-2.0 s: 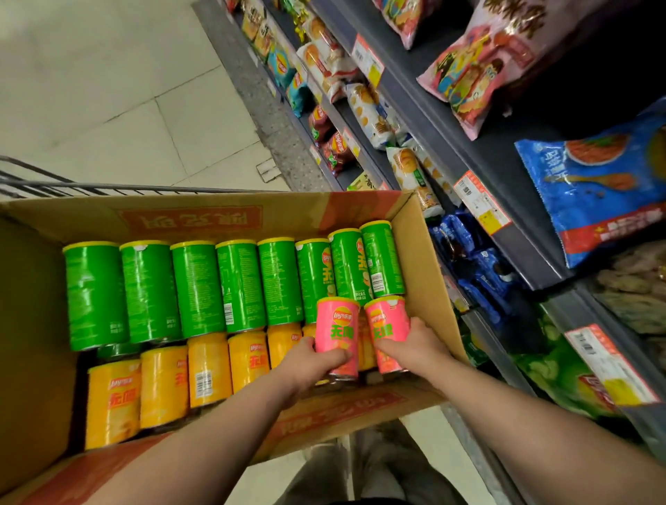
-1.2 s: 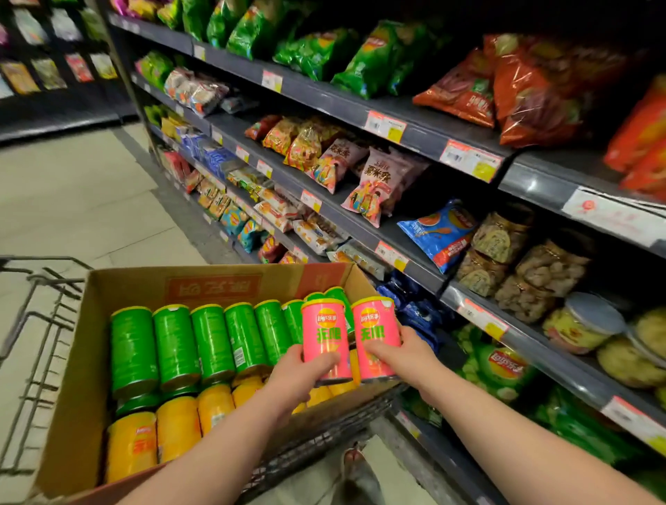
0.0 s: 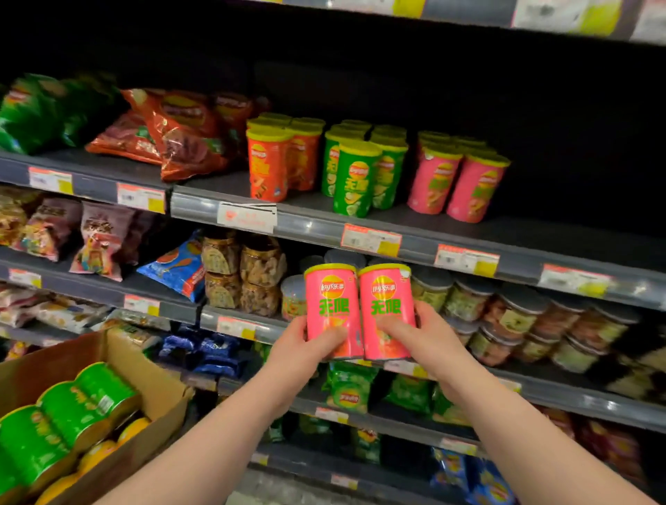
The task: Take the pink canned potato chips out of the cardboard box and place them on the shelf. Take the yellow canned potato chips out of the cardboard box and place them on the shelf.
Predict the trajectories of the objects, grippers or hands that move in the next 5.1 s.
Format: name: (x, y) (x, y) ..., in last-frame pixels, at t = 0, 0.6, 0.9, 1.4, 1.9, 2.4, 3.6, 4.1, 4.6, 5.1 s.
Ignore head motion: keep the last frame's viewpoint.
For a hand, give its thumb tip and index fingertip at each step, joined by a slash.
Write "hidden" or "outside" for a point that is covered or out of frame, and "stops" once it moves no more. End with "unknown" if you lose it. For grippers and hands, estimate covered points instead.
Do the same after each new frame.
pink chip can: (387, 311) (477, 203) (454, 190) (436, 194) (440, 189) (440, 189) (440, 189) (440, 189) (440, 189) hidden
pink chip can: (333, 311) (381, 266) (377, 249) (373, 239) (415, 231) (487, 203) (468, 202) (468, 202) (468, 202) hidden
left hand: (345, 322)/(336, 316) (417, 277)/(408, 271) (419, 257)/(396, 250) (404, 245)/(391, 237) (452, 237)/(431, 226) (458, 256)/(443, 235) (438, 302)/(414, 295) (394, 348)/(374, 334) (307, 427)/(283, 416) outside
right hand: (372, 317)/(382, 305) (464, 210)/(477, 198) (440, 199)/(458, 183) (426, 209)/(449, 189) (439, 206)/(439, 203) (488, 201)/(512, 179) (459, 269)/(450, 251) (411, 341)/(406, 328) (335, 404)/(328, 387) (156, 488)/(161, 460)

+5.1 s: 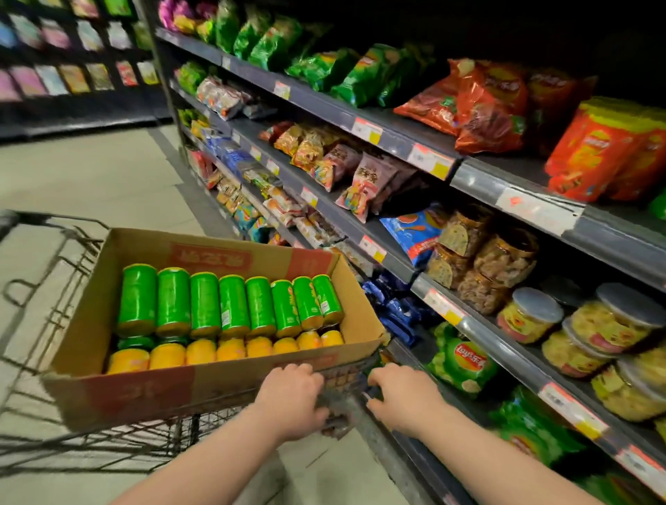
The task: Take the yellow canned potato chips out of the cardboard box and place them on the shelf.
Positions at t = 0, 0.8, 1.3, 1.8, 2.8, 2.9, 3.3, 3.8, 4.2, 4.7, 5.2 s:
yellow chip can: (259, 347) (259, 347) (259, 347) (259, 359) (281, 350) (283, 350) (287, 349) (288, 332) (285, 314) (317, 315) (425, 374)
yellow chip can: (231, 350) (231, 350) (231, 350) (232, 352) (253, 366) (256, 367) (262, 367) (254, 346) (246, 322) (272, 320) (364, 361)
left hand: (328, 404)/(315, 383) (211, 349)/(202, 340) (226, 350)/(218, 346) (241, 357)/(229, 355) (266, 358)/(233, 368) (268, 357)/(239, 371) (274, 354)/(249, 371) (259, 333)/(241, 346) (256, 314)/(240, 318) (281, 316)/(267, 314) (384, 361)/(363, 345)
right hand: (365, 394)/(369, 375) (265, 342)/(268, 334) (272, 349)/(273, 349) (247, 364)/(268, 354) (271, 349)/(290, 348) (273, 349)/(291, 349) (277, 348)/(295, 348) (276, 330)/(298, 327) (272, 317)/(295, 308) (300, 325)/(330, 306) (401, 377)/(449, 353)

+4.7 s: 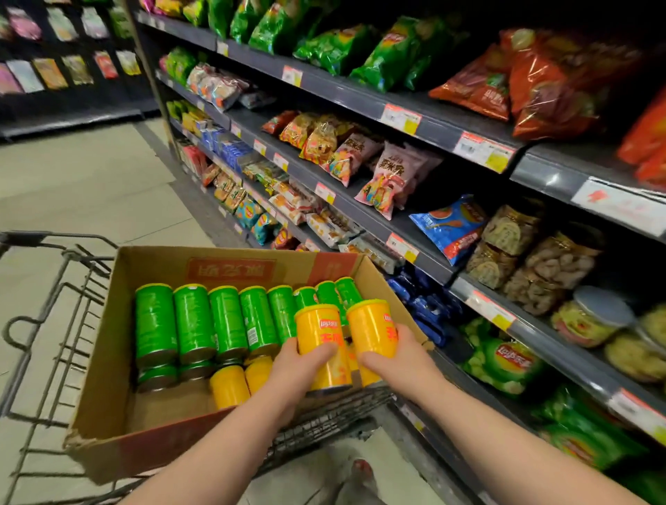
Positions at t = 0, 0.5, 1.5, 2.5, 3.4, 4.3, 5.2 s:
yellow chip can: (375, 339) (534, 419) hidden hidden outside outside outside
yellow chip can: (323, 348) (452, 402) hidden outside outside outside hidden
left hand: (334, 344)/(316, 339) (479, 403)/(442, 378) unknown
right hand: (358, 353)/(384, 325) (503, 422)/(547, 384) unknown

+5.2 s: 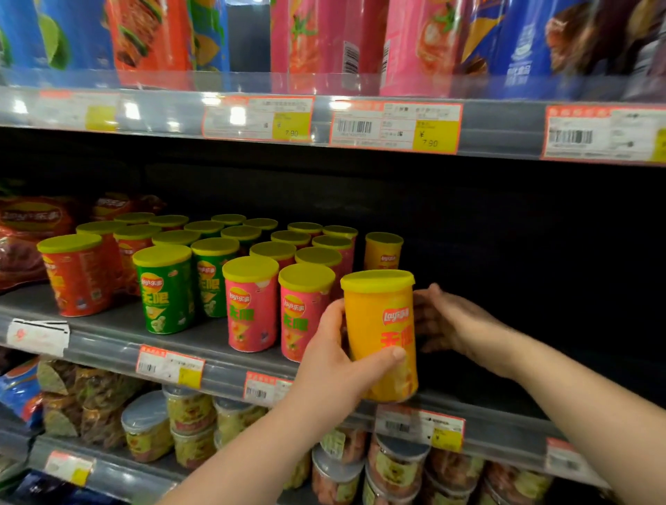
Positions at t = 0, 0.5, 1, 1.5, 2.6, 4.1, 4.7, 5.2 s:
yellow chip can: (381, 335) (432, 297) (423, 275) (424, 271) (423, 273) (423, 273) hidden hidden
left hand: (408, 356)/(373, 302) (415, 394)/(396, 352) (407, 410)/(389, 356) (408, 410)/(390, 356) (406, 431)/(405, 384) outside unknown
right hand: (415, 283)/(391, 301) (419, 304)/(435, 280) (412, 298)/(431, 275) (412, 294)/(429, 278) (426, 407)/(436, 383) outside outside outside

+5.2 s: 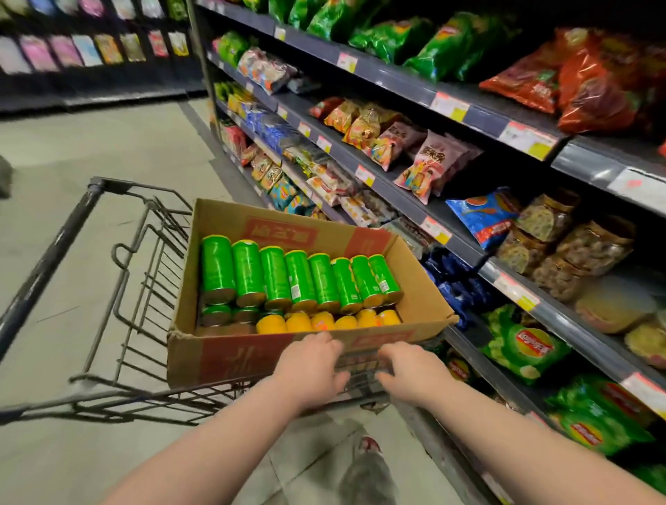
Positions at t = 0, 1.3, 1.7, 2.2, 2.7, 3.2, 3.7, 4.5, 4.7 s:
yellow chip can: (299, 323) (298, 338) (295, 343) (317, 321) (328, 291) (353, 301) (445, 349) hidden hidden
yellow chip can: (272, 325) (271, 340) (266, 344) (285, 327) (294, 293) (310, 298) (393, 334) outside outside
left hand: (350, 367)/(338, 349) (283, 332)/(262, 338) (282, 338)/(256, 341) (296, 315)/(270, 327) (308, 294)/(285, 292) (334, 304)/(308, 295) (416, 346)/(387, 318) outside outside
right hand: (373, 369)/(375, 355) (299, 343)/(307, 344) (285, 346)/(306, 345) (306, 315)/(322, 324) (317, 294)/(335, 293) (339, 305)/(365, 298) (428, 348)/(452, 341) outside outside

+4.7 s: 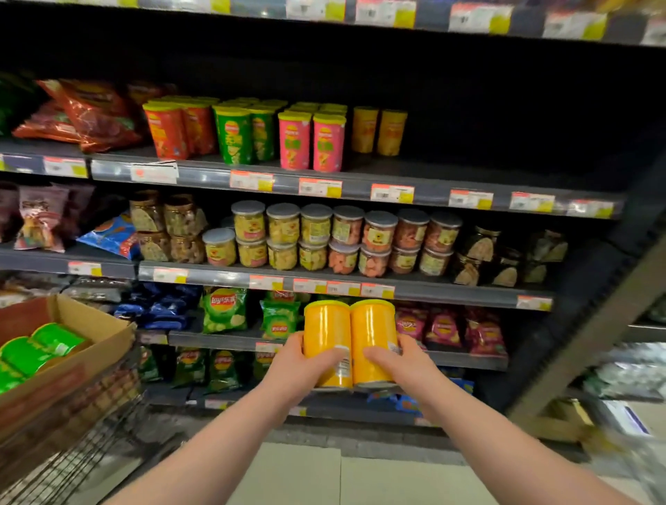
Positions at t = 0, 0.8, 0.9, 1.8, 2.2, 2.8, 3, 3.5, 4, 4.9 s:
yellow chip can: (375, 343) (428, 218) (420, 198) (376, 135) (369, 139) (366, 138) (365, 137) (365, 136) (364, 134) (377, 108)
yellow chip can: (328, 345) (389, 220) (381, 205) (333, 159) (343, 155) (347, 154) (345, 157) (342, 160) (350, 159) (392, 140)
left hand: (345, 345)/(321, 328) (400, 219)/(386, 209) (391, 203)/(377, 194) (343, 157)/(323, 145) (353, 153)/(334, 141) (357, 152)/(341, 143) (354, 154)/(337, 145) (349, 159)/(332, 145) (360, 156)/(342, 147) (405, 143)/(390, 123)
right hand: (362, 344)/(378, 336) (417, 223)/(431, 221) (412, 205)/(426, 199) (363, 145)/(387, 128) (365, 152)/(380, 133) (362, 154)/(375, 136) (361, 155)/(372, 138) (358, 153)/(370, 140) (357, 150)/(368, 138) (396, 140)/(384, 130)

